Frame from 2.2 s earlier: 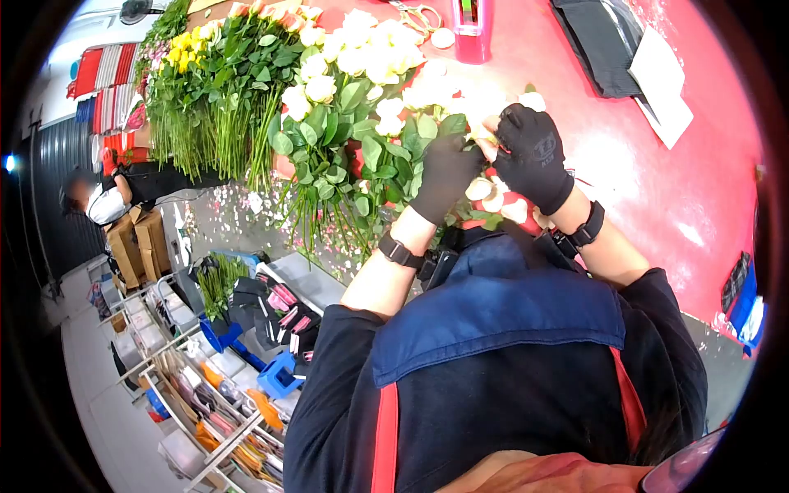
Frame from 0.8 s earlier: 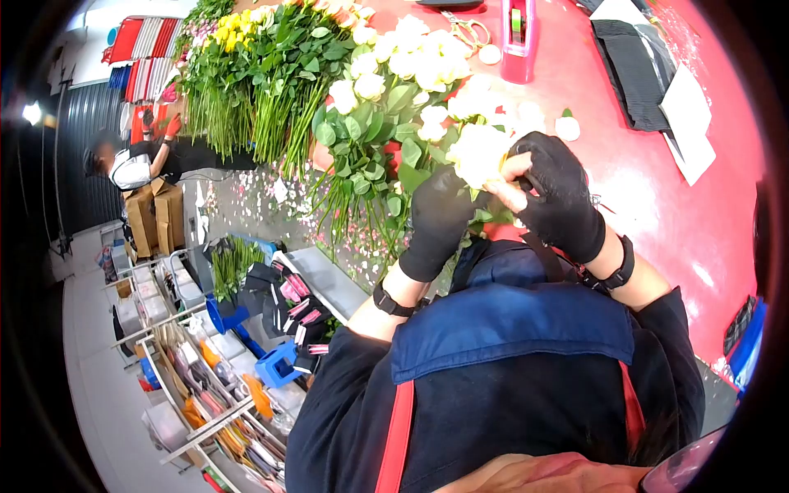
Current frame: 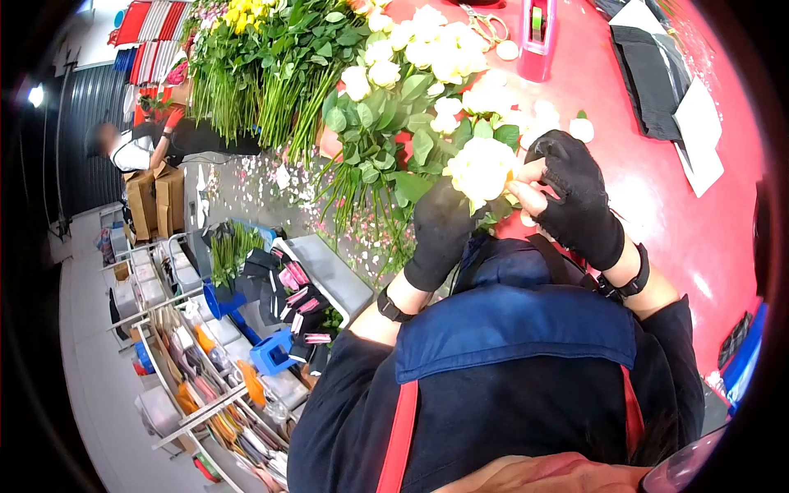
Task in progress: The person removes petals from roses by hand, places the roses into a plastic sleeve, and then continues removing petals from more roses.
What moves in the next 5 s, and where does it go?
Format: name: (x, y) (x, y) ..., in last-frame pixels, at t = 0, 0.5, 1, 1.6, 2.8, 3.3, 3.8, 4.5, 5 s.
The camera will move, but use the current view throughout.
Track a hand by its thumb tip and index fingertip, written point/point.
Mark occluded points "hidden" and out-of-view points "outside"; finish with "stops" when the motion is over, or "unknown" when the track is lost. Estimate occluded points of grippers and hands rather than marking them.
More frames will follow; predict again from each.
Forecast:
cream rose with leafy stem: (482, 169) (481, 164) (482, 155) (490, 149) (493, 171) (476, 148) (511, 149) (500, 144) (515, 158)
left hand: (481, 202)/(478, 179) (491, 197)/(485, 176) (494, 186)/(487, 168) (492, 198)/(491, 187) (483, 200)/(482, 184) (481, 195)/(484, 187) (498, 192)/(495, 178) (500, 193)/(503, 173) (510, 196)/(507, 175)
right hand: (511, 198)/(523, 182) (522, 178)/(530, 178) (521, 188)/(516, 179) (521, 193)/(512, 182) (521, 189)/(522, 181) (529, 183)/(534, 178) (553, 166)/(553, 156) (568, 176)/(569, 170) (536, 169)/(537, 159)

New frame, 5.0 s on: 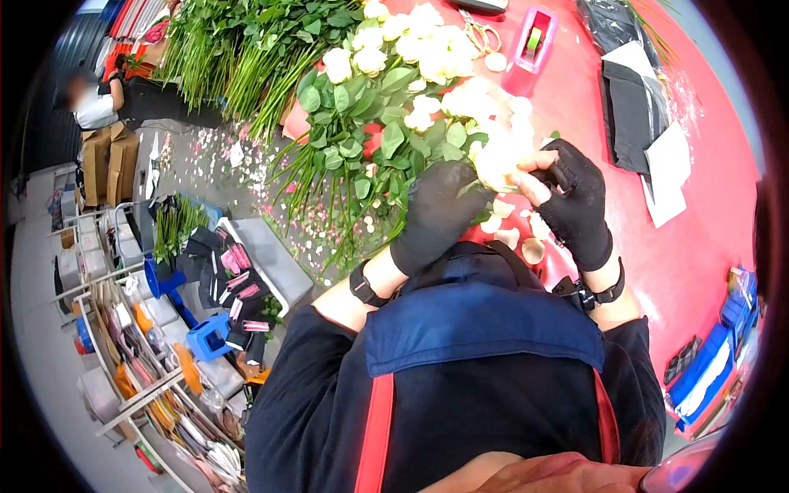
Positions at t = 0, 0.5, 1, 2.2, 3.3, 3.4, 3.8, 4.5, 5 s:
cream rose with leafy stem: (499, 164) (494, 163) (500, 159) (344, 48) stops
cream rose with leafy stem: hidden hidden hidden hidden (518, 155) (518, 160) (518, 182) (466, 203) (466, 190)
left hand: (484, 200)/(484, 179) (484, 193)/(474, 178) (490, 187)/(480, 173) (360, 105)/(333, 63) (504, 196)/(498, 172) (507, 190)/(497, 174) (491, 207)/(488, 200) (454, 226)/(460, 203) (462, 227)/(468, 207)
right hand: (519, 178)/(522, 169) (516, 177)/(515, 169) (523, 172)/(529, 169) (465, 156)/(478, 165) (517, 199)/(512, 195) (530, 203)/(526, 196) (530, 198)/(526, 175) (508, 212)/(506, 191) (508, 209)/(508, 200)

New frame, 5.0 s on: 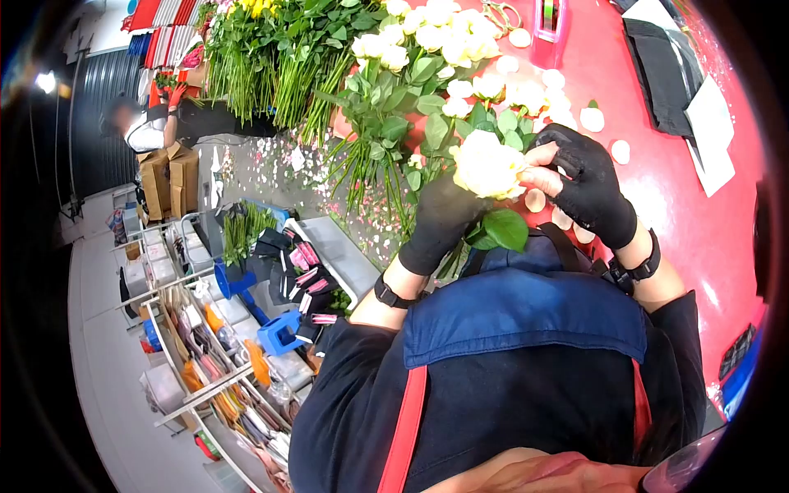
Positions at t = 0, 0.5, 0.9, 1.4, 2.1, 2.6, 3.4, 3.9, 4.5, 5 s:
cream rose with leafy stem: (489, 165) (485, 138) (489, 134) (486, 133) (496, 142) (501, 146) (513, 139) (501, 140) (494, 146) (492, 151)
left hand: (494, 203)/(498, 183) (485, 177)/(493, 165) (495, 191)/(497, 157) (509, 187)/(502, 149) (492, 177)/(500, 161) (492, 189)/(499, 172) (511, 177)/(510, 160) (500, 180)/(502, 161) (503, 181)/(503, 155) (499, 180)/(500, 153)
right hand: (528, 179)/(528, 169) (530, 173)/(535, 168) (539, 167)/(544, 165) (556, 147)/(556, 135) (532, 178)/(535, 170) (566, 146)/(567, 155) (544, 168)/(552, 161) (579, 133)/(578, 113) (527, 159)/(534, 152) (518, 163)/(525, 158)

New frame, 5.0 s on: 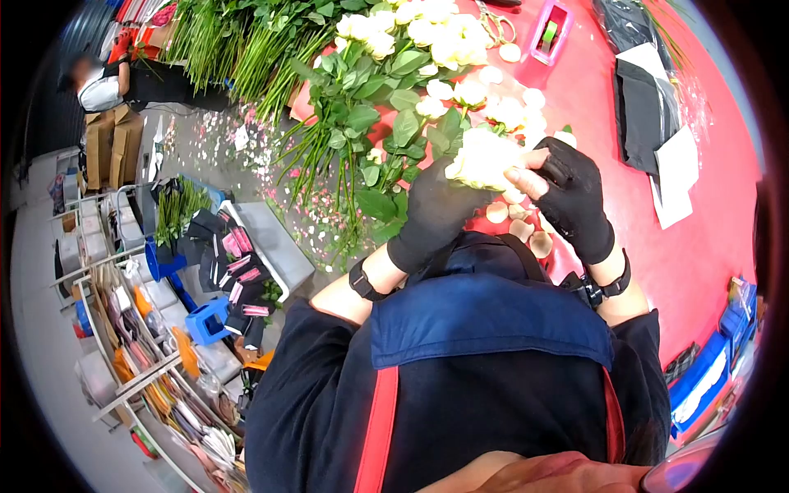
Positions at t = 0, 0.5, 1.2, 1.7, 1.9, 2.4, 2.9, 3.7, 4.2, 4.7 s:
cream rose with leafy stem: (485, 160) (474, 155) (489, 167) (490, 164) (496, 174) (501, 189) (498, 177) (487, 174) (496, 167) (485, 154)
left hand: (485, 191)/(489, 163) (478, 193)/(476, 163) (482, 199)/(490, 173) (478, 200)/(482, 179) (475, 208)/(483, 184) (476, 214)/(483, 185) (473, 221)/(474, 213) (477, 217)/(479, 205) (483, 219)/(485, 194) (470, 196)/(471, 178)
right hand: (513, 178)/(518, 174) (559, 144)/(563, 140) (520, 204)/(524, 194) (523, 208)/(527, 198) (530, 218)/(534, 205) (549, 208)/(567, 195) (528, 223)/(539, 218) (536, 233)/(547, 230) (524, 218)/(526, 209) (519, 210)/(524, 202)

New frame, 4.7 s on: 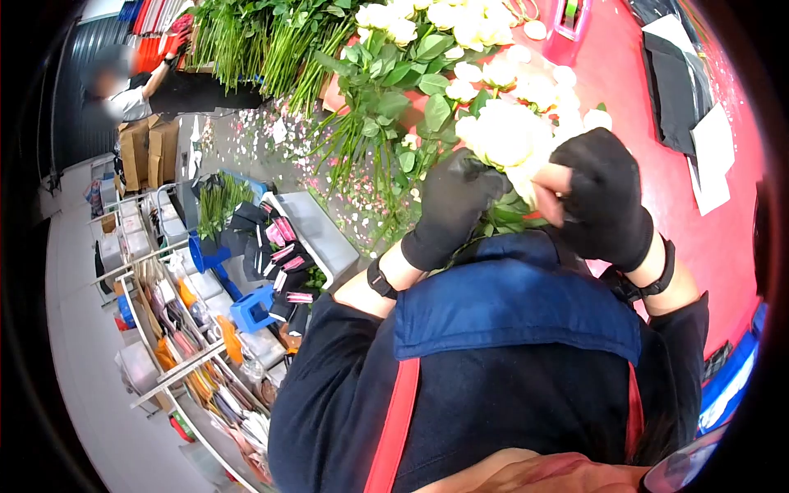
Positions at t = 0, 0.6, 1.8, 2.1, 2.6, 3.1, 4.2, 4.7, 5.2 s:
cream rose with leafy stem: (505, 136) (383, 17) (376, 17) stops
pale peach rose with leafy stem: hidden (538, 95) (523, 79) (544, 92) (540, 93) (527, 98) (530, 104) (516, 105) (516, 105)
left hand: (499, 180)/(500, 161) (387, 55)/(370, 39) (512, 113)/(524, 123) (529, 132)/(536, 126) (516, 137)/(528, 132) (514, 149)/(521, 140) (514, 151)/(512, 148) (506, 150)/(511, 145) (506, 149)/(505, 147)
right hand: (547, 193)/(550, 185) (523, 122)/(528, 136) (559, 110)/(566, 98) (563, 114)/(572, 108) (552, 150)/(579, 123) (569, 148)/(579, 130) (562, 137)/(576, 126) (571, 136)/(577, 133) (546, 145)/(556, 140)

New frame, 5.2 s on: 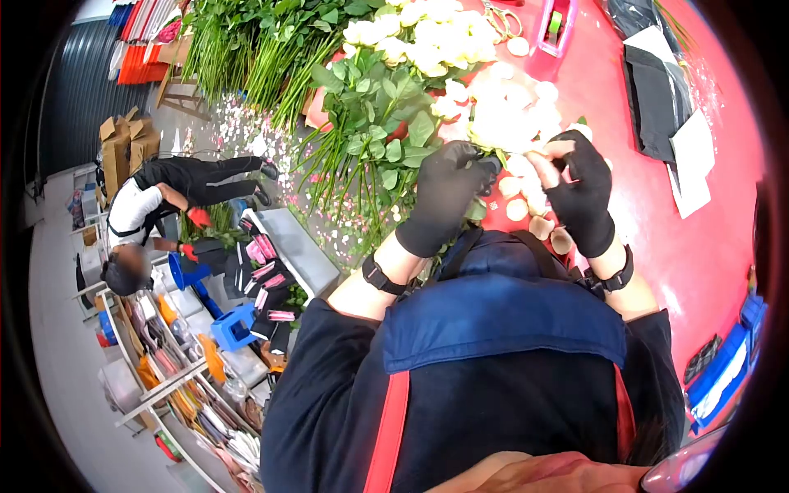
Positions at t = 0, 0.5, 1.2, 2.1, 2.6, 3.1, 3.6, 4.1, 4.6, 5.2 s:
pale peach rose with leafy stem: (503, 123) (500, 144) (495, 163) (493, 178) (497, 181) (498, 193) (464, 173) (376, 36) (397, 40) (397, 40)
pale pink rose with leafy stem: hidden hidden hidden hidden hidden hidden hidden (490, 93) (485, 102) (491, 145)
left hand: (492, 166)/(491, 164) (493, 179)/(487, 164) (487, 190)/(483, 168) (482, 192)/(482, 164) (493, 197)/(482, 178) (489, 207)/(490, 182) (465, 209)/(456, 183) (384, 69)/(374, 57) (472, 133)/(474, 120) (487, 169)/(494, 150)
right hand: (532, 162)/(542, 156) (524, 164)/(536, 157) (513, 191)/(526, 186) (560, 166)/(569, 143) (520, 199)/(525, 168) (531, 192)/(521, 175) (540, 158)/(538, 152) (479, 125)/(492, 128) (495, 152)/(489, 144) (528, 154)/(533, 132)

